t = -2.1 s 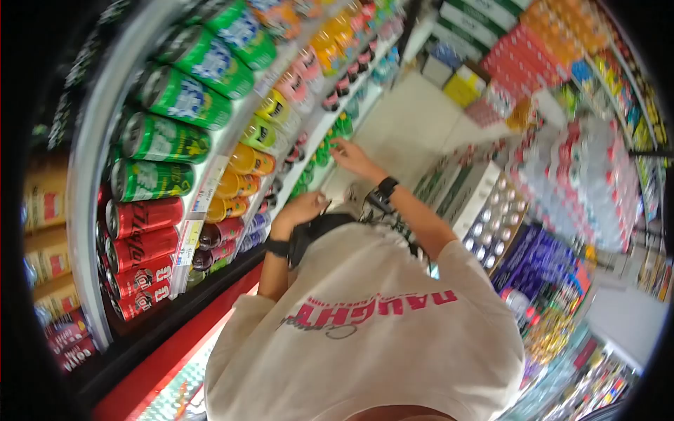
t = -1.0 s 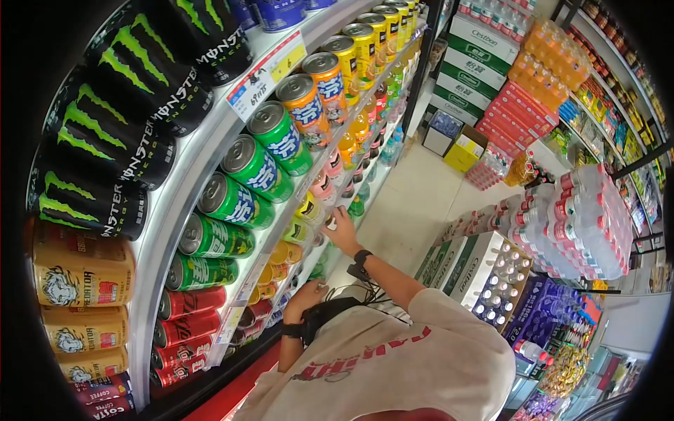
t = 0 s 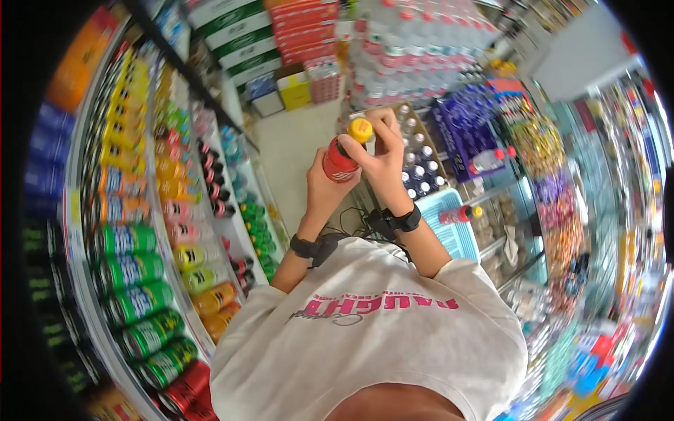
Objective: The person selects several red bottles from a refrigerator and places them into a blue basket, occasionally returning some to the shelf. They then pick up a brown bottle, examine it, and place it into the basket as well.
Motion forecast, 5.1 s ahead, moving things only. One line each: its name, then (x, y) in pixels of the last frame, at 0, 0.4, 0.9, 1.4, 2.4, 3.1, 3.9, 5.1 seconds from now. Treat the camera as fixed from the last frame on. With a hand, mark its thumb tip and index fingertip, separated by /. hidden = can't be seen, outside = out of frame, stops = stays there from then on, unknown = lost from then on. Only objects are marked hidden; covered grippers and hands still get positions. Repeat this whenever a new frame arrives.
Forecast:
red cola bottle with yellow cap: (343, 156) (413, 184) (423, 156) (428, 169) (414, 168) (424, 171) (453, 225) (465, 232)
left hand: (361, 168)/(341, 149) (417, 210)/(422, 205) (417, 202)/(414, 180) (420, 218)/(421, 196) (407, 217)/(414, 203) (448, 142)/(450, 152) (447, 244)/(464, 220) (340, 182)/(335, 175)
right hand: (341, 138)/(356, 125) (440, 140)/(428, 142) (448, 119)/(437, 127) (463, 122)/(447, 129) (450, 156)/(430, 148) (425, 211)/(436, 193) (471, 229)/(477, 228) (470, 234)/(478, 229)

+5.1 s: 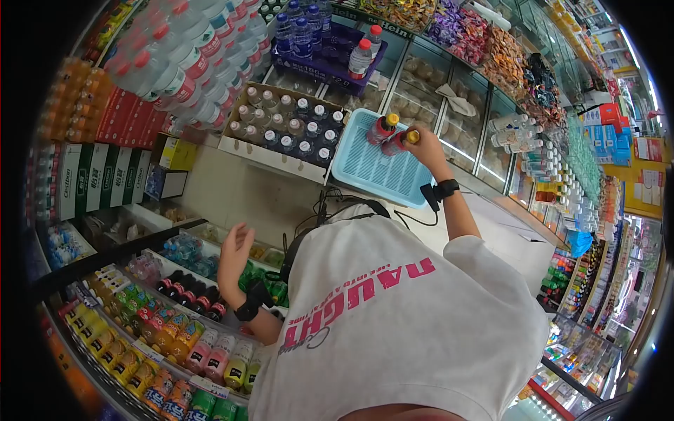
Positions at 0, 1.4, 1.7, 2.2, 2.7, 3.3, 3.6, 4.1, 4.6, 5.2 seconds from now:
red cola bottle with yellow cap: (398, 143) (391, 149) (394, 146) (435, 130) (437, 103) stops
red cola bottle with yellow cap: (381, 129) (381, 129) (381, 129) (381, 129) (381, 129) (381, 129) (381, 129) (381, 129) (373, 129) (402, 95)
left hand: (251, 231)/(246, 224) (243, 260)/(236, 254) (247, 250)/(241, 244) (260, 228)/(253, 221) (264, 237)/(256, 232) (275, 227)/(266, 222) (274, 226)/(267, 221) (267, 241)/(260, 235) (262, 244)/(255, 240) (262, 242)/(255, 237)
right hand: (405, 142)/(408, 130) (405, 126)/(416, 102) (403, 140)/(413, 130) (451, 108)/(461, 109) (445, 90)/(453, 88) (446, 99)/(457, 94) (410, 112)/(415, 101) (394, 106)/(401, 105) (373, 131)/(374, 116) (408, 83)/(421, 76)

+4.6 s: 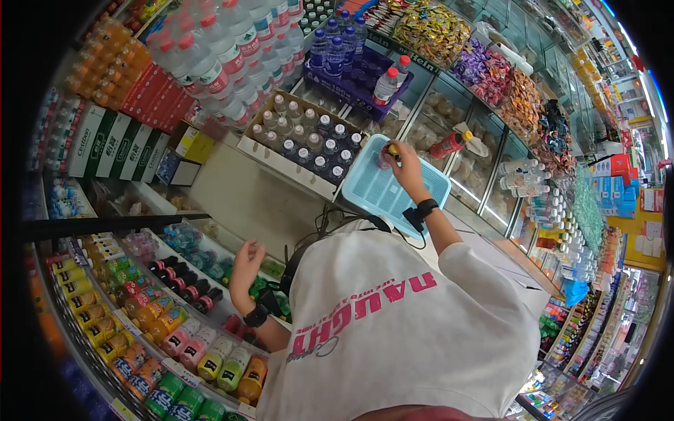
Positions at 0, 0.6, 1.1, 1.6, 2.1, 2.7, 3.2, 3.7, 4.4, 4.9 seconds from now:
red cola bottle with yellow cap: (388, 156) (421, 127) (422, 131) stops
red cola bottle with yellow cap: hidden hidden hidden hidden hidden (225, 319) (226, 306) (226, 290) (231, 234) (254, 221)
left hand: (263, 245)/(256, 241) (264, 244)/(257, 237) (266, 249)/(259, 245) (236, 261)/(241, 259) (250, 304)/(254, 300) (286, 323)/(284, 322) (281, 328)/(281, 329) (255, 313)/(249, 312) (263, 263)/(259, 242) (295, 267)/(290, 243)
right hand: (387, 156)/(391, 142) (428, 115)/(441, 110) (427, 119)/(438, 113) (434, 116)/(455, 105) (265, 242)/(259, 239) (229, 324)/(213, 321) (230, 329)/(216, 329) (233, 297)/(219, 288) (207, 223)/(202, 210) (242, 235)/(223, 212)

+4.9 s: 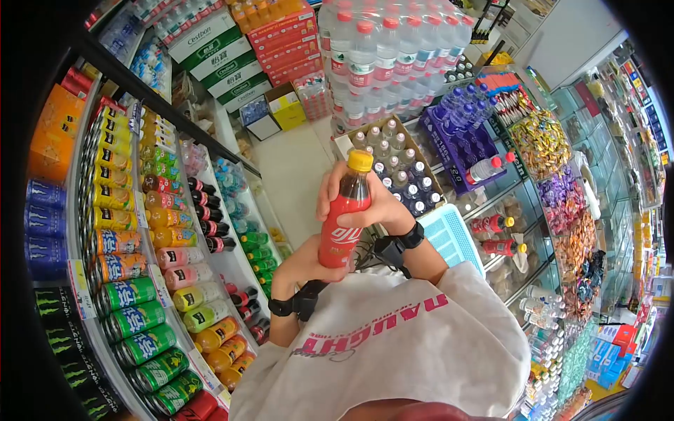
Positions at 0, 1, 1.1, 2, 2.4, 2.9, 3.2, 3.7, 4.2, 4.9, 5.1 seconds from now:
red cola bottle with yellow cap: (345, 217) (337, 219) (338, 212) (481, 258) (515, 282) (516, 278) (513, 276) (513, 274) (479, 280) hidden hidden
left hand: (347, 274)/(351, 252) (336, 268)/(339, 252) (343, 256)/(340, 237) (379, 248)/(390, 231) (357, 221)/(363, 209) (347, 219)/(349, 209) (342, 216)/(344, 206) (344, 218)/(345, 209) (325, 239)/(321, 228) (291, 304)/(291, 298) (296, 312)/(297, 308)
right hand: (341, 224)/(336, 194) (328, 208)/(329, 190) (322, 200)/(325, 193) (471, 245)/(482, 251) (530, 273)/(535, 277) (527, 276)/(531, 278) (525, 274)/(529, 276) (532, 273)/(541, 286) (403, 202)/(399, 196) (233, 277)/(225, 274) (227, 289)/(216, 283)

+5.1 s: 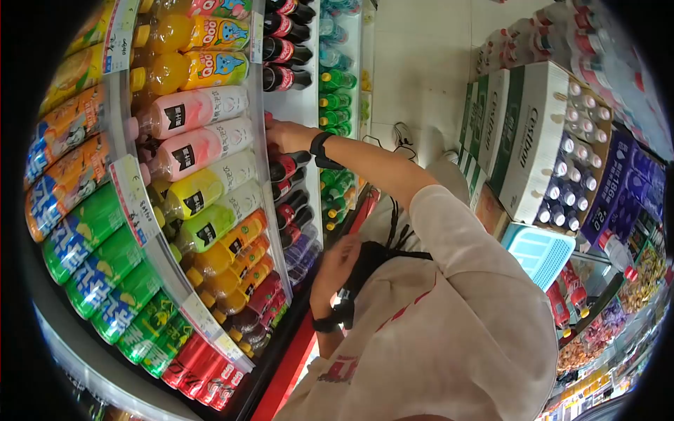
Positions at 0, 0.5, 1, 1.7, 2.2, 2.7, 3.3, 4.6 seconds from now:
red cola bottle with yellow cap: hidden hidden hidden (260, 146) (257, 147) (260, 146) (281, 133) outside
left hand: (358, 246)/(359, 235) (343, 246)/(345, 236) (338, 245)/(339, 233) (369, 221)/(368, 216) (371, 220)/(370, 214) (331, 171)/(315, 157) (324, 170)/(315, 160) outside
right hand: (270, 148)/(256, 135) (263, 156)/(252, 142) (260, 155)/(254, 145) (283, 143)/(267, 131) (287, 143)/(268, 129) (288, 147)/(268, 131) (297, 136)/(279, 123) outside/(378, 372)

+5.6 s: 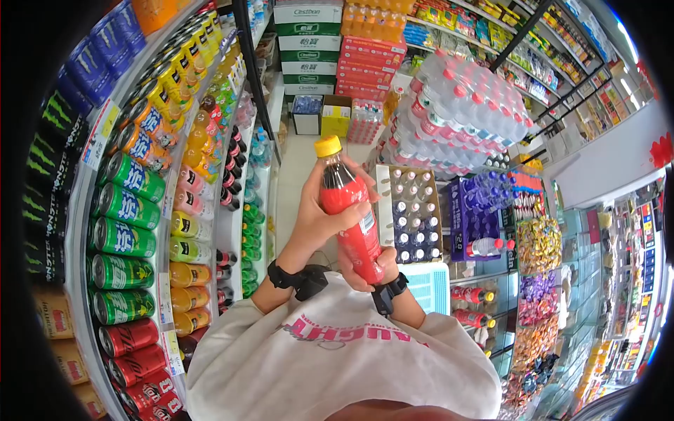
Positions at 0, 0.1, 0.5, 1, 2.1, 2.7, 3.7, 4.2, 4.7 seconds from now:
red cola bottle with yellow cap: (351, 214) (354, 218) (350, 205) (375, 198) (470, 383) (471, 380) (472, 371) stops
left hand: (367, 206)/(353, 165) (372, 209)/(361, 170) (375, 185)/(359, 167) (397, 191)/(405, 174) (443, 325)/(452, 319) (430, 302)/(433, 298) (416, 299)/(419, 292) (420, 300)/(422, 293) (378, 258)/(382, 248)
right hand: (385, 264)/(344, 262) (388, 266)/(345, 266) (380, 231)/(359, 229) (397, 224)/(359, 242) (488, 389)/(485, 393) (485, 383)/(479, 386) (485, 372)/(488, 378) (468, 377)/(477, 386) (432, 326)/(429, 323)

